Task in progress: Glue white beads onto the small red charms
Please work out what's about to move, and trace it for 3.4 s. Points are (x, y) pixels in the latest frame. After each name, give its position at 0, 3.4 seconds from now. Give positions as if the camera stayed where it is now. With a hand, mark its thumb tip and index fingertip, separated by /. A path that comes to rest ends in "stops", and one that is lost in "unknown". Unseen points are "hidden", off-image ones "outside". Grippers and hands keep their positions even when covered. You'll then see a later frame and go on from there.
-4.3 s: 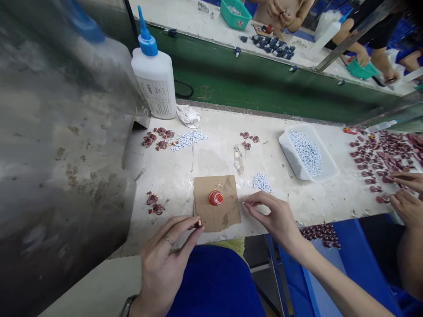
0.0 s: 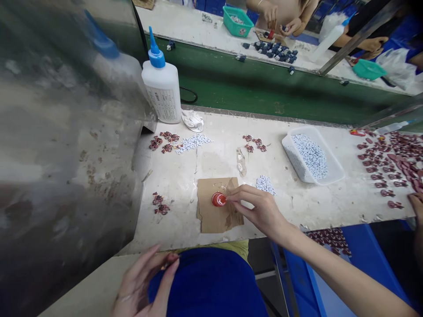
small red charm: (172, 258) (183, 256)
left hand: (178, 258)/(168, 241) (177, 261)/(177, 255)
right hand: (233, 201)/(226, 203) (239, 214)/(235, 215)

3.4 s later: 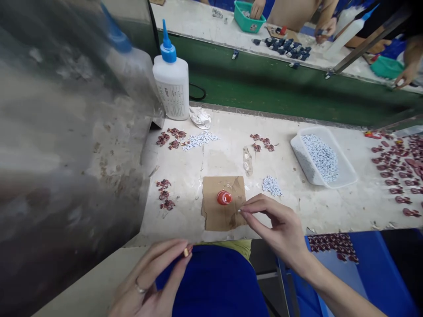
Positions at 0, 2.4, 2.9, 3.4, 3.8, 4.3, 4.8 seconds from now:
small red charm: (187, 251) (263, 128) stops
small red charm: hidden hidden hidden (167, 247) (192, 226) (207, 229) (216, 233)
tiny white bead: hidden hidden (268, 197) (255, 199) (230, 196) (237, 199) (230, 227)
right hand: (246, 213)/(242, 213) (273, 194)/(266, 192) (274, 202)/(266, 198) (259, 199)/(255, 200) (238, 199)/(230, 199) (242, 203)/(238, 203) (235, 233)/(231, 231)

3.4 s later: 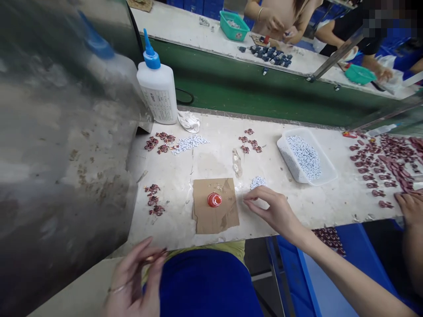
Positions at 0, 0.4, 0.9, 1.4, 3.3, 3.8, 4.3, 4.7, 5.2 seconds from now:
small red charm: (156, 255) (183, 231) (198, 233) (207, 238) (235, 137) stops
small red charm: hidden hidden hidden hidden hidden hidden (177, 249) (185, 232) (192, 226)
tiny white bead: (243, 200) (219, 199) (224, 202) (216, 230) hidden hidden hidden hidden hidden
tiny white bead: hidden hidden hidden hidden hidden (254, 196) (232, 200) (220, 198) (223, 201)
left hand: (153, 257)/(147, 244) (186, 230)/(191, 220) (194, 239)/(199, 225) (203, 241)/(211, 229) unknown
right hand: (247, 200)/(243, 201) (226, 201)/(219, 202) (229, 205)/(226, 206) (221, 235)/(216, 234) (258, 199)/(258, 200) (258, 202)/(254, 200) (238, 202)/(234, 202) (226, 200)/(221, 202) (228, 204)/(223, 205)

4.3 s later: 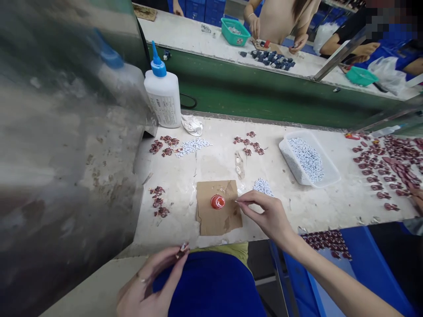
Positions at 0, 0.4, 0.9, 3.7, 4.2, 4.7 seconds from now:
small red charm: (182, 250) (191, 233) (197, 227) hidden hidden hidden
tiny white bead: (236, 202) (223, 200) (227, 203) hidden hidden hidden
tiny white bead: hidden hidden hidden hidden (259, 205) (235, 205)
left hand: (181, 258)/(174, 246) (189, 240)/(194, 227) (191, 234)/(199, 219) unknown
right hand: (241, 204)/(238, 204) (230, 202)/(225, 204) (231, 206)/(227, 207) (270, 196)/(262, 192) (266, 211)/(258, 209) (240, 206)/(237, 208)

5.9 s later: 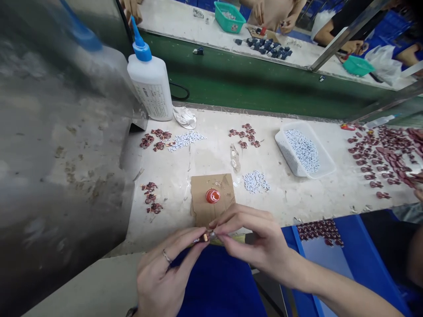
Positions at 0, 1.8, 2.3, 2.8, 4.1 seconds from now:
tiny white bead: hidden (262, 190) (255, 195) (221, 197) (218, 230)
right hand: (221, 237)/(214, 240) (266, 190)/(263, 188) (263, 198)/(258, 199) (230, 201)/(225, 202) (226, 233)/(221, 234)

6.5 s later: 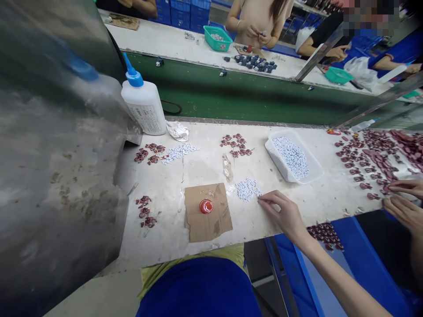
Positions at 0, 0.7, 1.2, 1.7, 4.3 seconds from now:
small red charm: hidden hidden (176, 250) (197, 240) hidden
tiny white bead: (258, 199) (227, 207) (210, 206) (206, 232) hidden
right hand: (262, 201)/(260, 201) (231, 209)/(226, 208) (216, 207)/(210, 210) (212, 234)/(208, 236) (261, 200)/(259, 201)

